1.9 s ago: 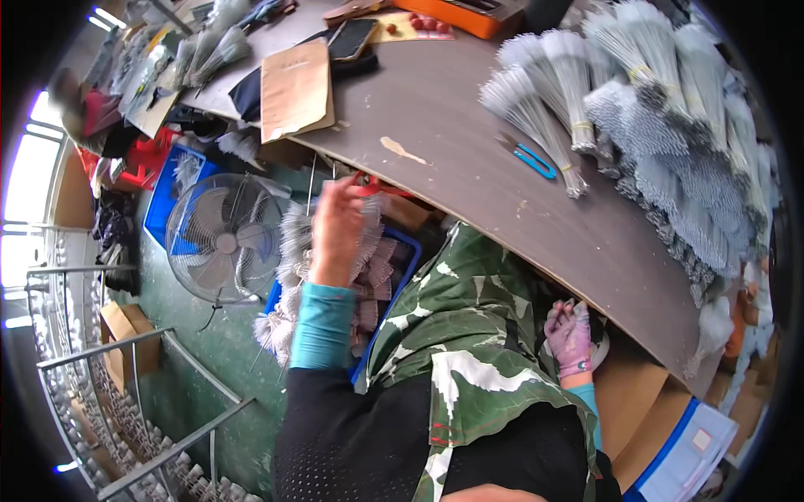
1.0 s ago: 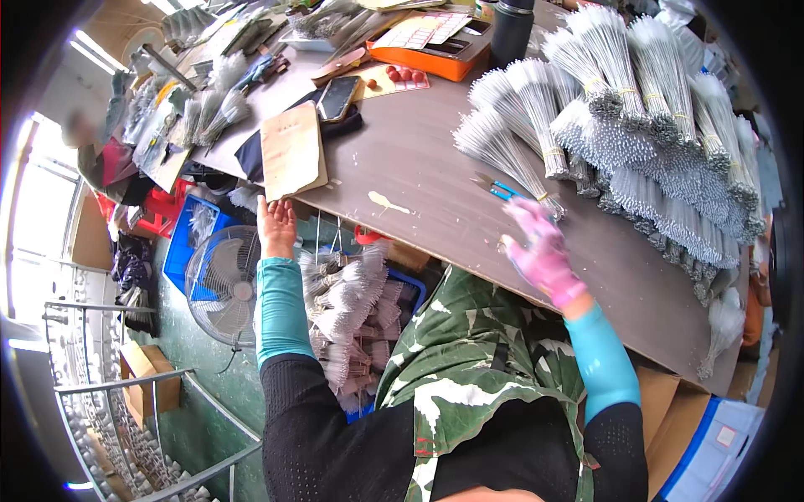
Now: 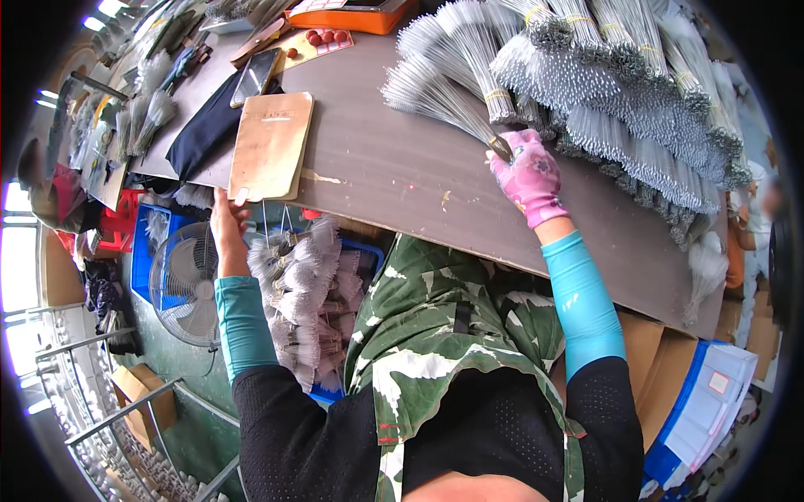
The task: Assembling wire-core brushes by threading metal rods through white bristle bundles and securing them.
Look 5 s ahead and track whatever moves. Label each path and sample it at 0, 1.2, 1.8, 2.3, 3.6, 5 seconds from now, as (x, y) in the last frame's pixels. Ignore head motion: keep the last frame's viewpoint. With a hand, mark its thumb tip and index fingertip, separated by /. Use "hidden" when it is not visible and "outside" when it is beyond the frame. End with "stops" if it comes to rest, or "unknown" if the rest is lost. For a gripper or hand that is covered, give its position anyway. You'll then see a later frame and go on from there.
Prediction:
blue thread snips: (501, 148) hidden hidden hidden hidden (548, 234)
bundle of white wire brushes: (442, 103) (491, 152) (486, 157) (515, 190) (489, 270) (504, 281)
left hand: (226, 190)/(233, 193) (386, 223)/(402, 217) (476, 294)/(475, 282) (454, 258)/(461, 256) (499, 264)/(501, 249) (510, 294)/(515, 269)
right hand: (489, 155)/(504, 137) (520, 200)/(525, 182) (518, 204)/(524, 184) (552, 241)/(555, 228) (529, 307)/(530, 290) (537, 221)/(528, 220)

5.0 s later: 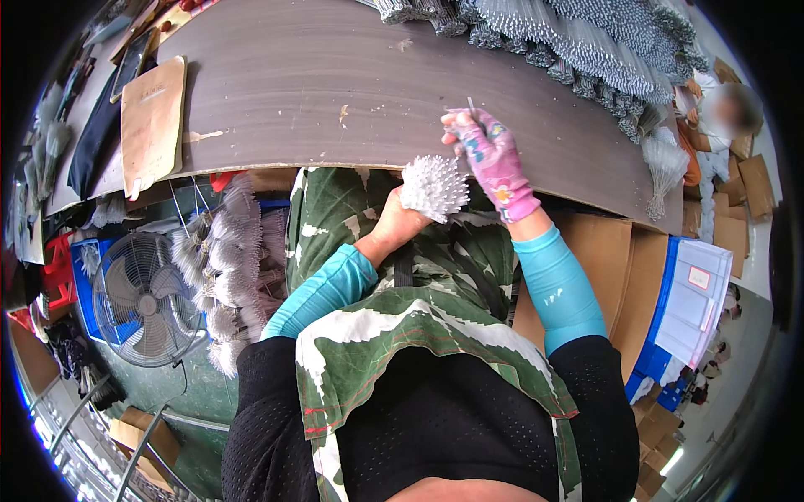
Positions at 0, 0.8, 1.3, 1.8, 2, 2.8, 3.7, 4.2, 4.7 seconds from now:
blue thread snips: (472, 123) (496, 180) (507, 178) (498, 184) (479, 185) (500, 187) (518, 170) (547, 140) (554, 166)
bundle of white wire brushes: (432, 192) (433, 197) (429, 199) (426, 197) (427, 196) (433, 199) (431, 186) (448, 185) (458, 193)
left hand: (447, 211)/(448, 182) (456, 214)/(455, 180) (454, 216)/(452, 181) (454, 218)/(462, 179) (452, 221)/(460, 178) (451, 218)/(452, 187) (449, 213)/(449, 183) (463, 194)/(471, 182) (468, 217)/(470, 207)
right hand: (459, 118)/(447, 121) (493, 146)/(475, 141) (489, 190)/(479, 157) (476, 205)/(469, 160) (463, 206)/(457, 153) (471, 207)/(473, 165) (490, 179)/(492, 159) (512, 146)/(519, 125) (525, 168)/(526, 145)

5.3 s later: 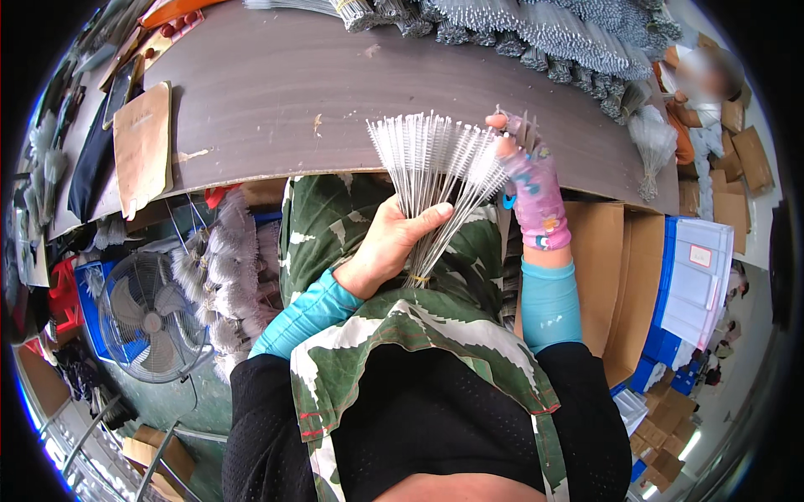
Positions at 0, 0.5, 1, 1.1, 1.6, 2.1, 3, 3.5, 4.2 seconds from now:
blue thread snips: (520, 144) (534, 165) (542, 175) (546, 173) (499, 144) (552, 139) hidden hidden (666, 186)
bundle of white wire brushes: (430, 186) (435, 196) (431, 201) (432, 198) (438, 180) (458, 154) (665, 268) hidden hidden
left hand: (443, 204)/(448, 198) (400, 186)/(438, 196) (394, 183)/(449, 196) (397, 183)/(453, 197) (464, 225)/(471, 201) (511, 196)/(502, 197) (504, 234)/(498, 226) (470, 217)/(460, 214) (428, 194)/(428, 188)
right hand: (497, 140)/(494, 130) (509, 169)/(504, 144) (524, 182)/(517, 151) (526, 184)/(517, 148) (459, 141)/(465, 113) (564, 135)/(532, 114) (675, 269)/(674, 270) (594, 240)/(593, 241) (654, 174)/(652, 168)

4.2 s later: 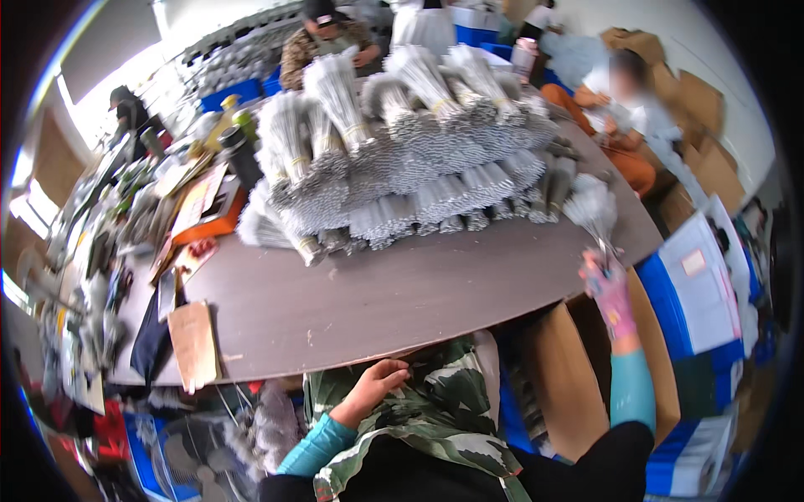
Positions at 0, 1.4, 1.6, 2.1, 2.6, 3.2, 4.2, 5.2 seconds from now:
blue thread snips: (605, 260) (539, 305) (477, 360) (533, 344) (570, 332) hidden (586, 348) (568, 481)
bundle of white wire brushes: (338, 103) (447, 186) (356, 322) (341, 352) (356, 353) (324, 375) (346, 343) (329, 330)
left hand: (404, 373)/(407, 367) (395, 344)/(403, 330) (350, 344)/(368, 313) (366, 357)/(360, 343) (402, 366)/(394, 351) (392, 382)/(381, 367) (398, 365)/(387, 350) (390, 347)/(383, 328)
right hand: (589, 261)/(588, 254) (548, 273)/(521, 262) (451, 367)/(442, 341) (419, 374)/(417, 365) (559, 324)/(556, 322) (620, 248)/(624, 250) (576, 348)/(577, 349) (566, 485)/(561, 482)

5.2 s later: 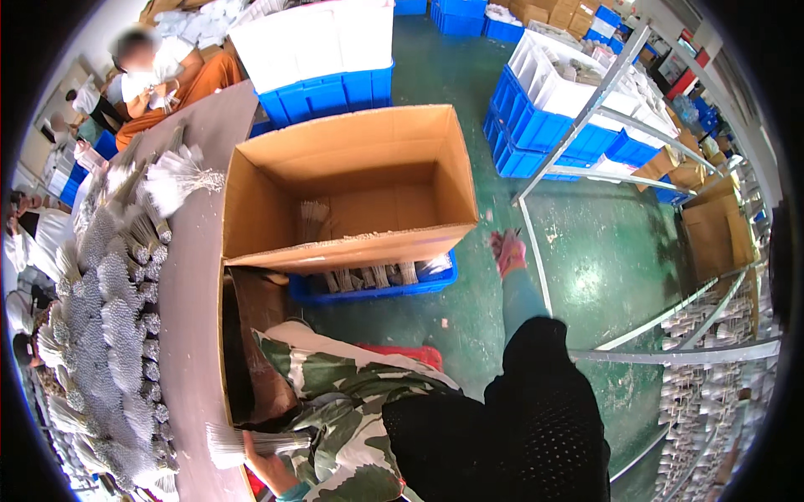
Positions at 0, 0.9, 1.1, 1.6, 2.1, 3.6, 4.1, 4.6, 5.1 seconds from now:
blue thread snips: (514, 238) (325, 342) (254, 376) (222, 387) (229, 393) (227, 404) (228, 412) (227, 447) (229, 440)
bundle of white wire brushes: (254, 444) (263, 416) (262, 414) (263, 412) (264, 410) (260, 415) (261, 419) (266, 450) (260, 450)
left hand: (245, 422)/(240, 415) (278, 408)/(262, 402) (278, 406)/(263, 399) (278, 409)/(265, 397) (283, 413)/(267, 401) (275, 415)/(268, 401) (273, 417)/(264, 405) (272, 437)/(256, 435) (264, 436)/(253, 436)
right hand: (518, 242)/(512, 247) (298, 350)/(296, 351) (254, 389)/(251, 386) (214, 390)/(229, 392) (221, 399)/(240, 387) (221, 410)/(242, 401) (239, 422)/(225, 419) (242, 459)/(236, 456) (240, 451)/(234, 449)

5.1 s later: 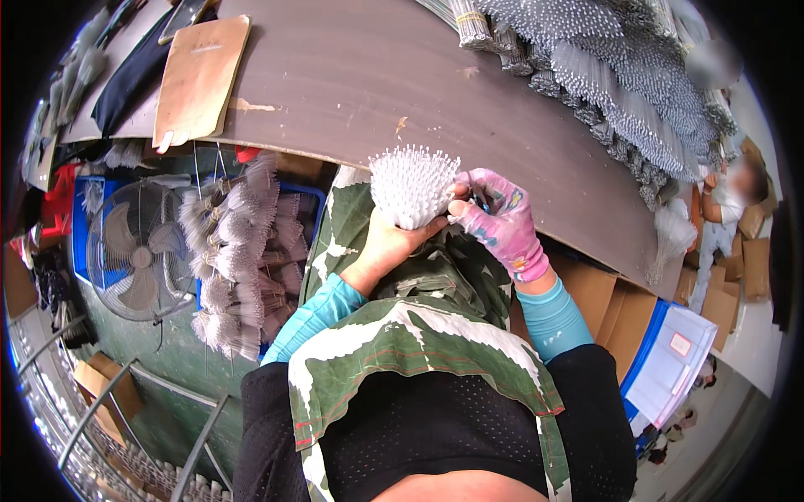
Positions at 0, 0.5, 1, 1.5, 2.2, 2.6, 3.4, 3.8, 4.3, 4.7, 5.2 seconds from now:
blue thread snips: (479, 198) (665, 185) (504, 122) (503, 158) (497, 191) (501, 184) (497, 190) (527, 185) (507, 183) (521, 194) (549, 235)
bundle of white wire brushes: (412, 191) (424, 196) (429, 197) (414, 200) (411, 201) (411, 199) (410, 201) (413, 199) (418, 200) (435, 199) (436, 217)
single wire brush: hidden (568, 117) (413, 72) (393, 67) stops
left hand: (445, 222)/(438, 192) (448, 234)/(435, 192) (447, 239)/(439, 195) (440, 238)/(432, 196) (436, 235)/(431, 202) (431, 231)/(433, 204) (438, 236)/(433, 202) (440, 237)/(436, 202) (443, 234)/(439, 204) (460, 233)/(450, 205) (416, 240)/(405, 206)
right hand: (455, 204)/(455, 189) (690, 156)/(675, 154) (479, 107)/(481, 99) (480, 156)/(472, 147) (475, 203)/(467, 181) (480, 188)/(477, 171) (474, 197)/(470, 181) (498, 191)/(495, 172) (480, 188)/(475, 175) (501, 180)/(499, 178) (534, 236)/(526, 226)

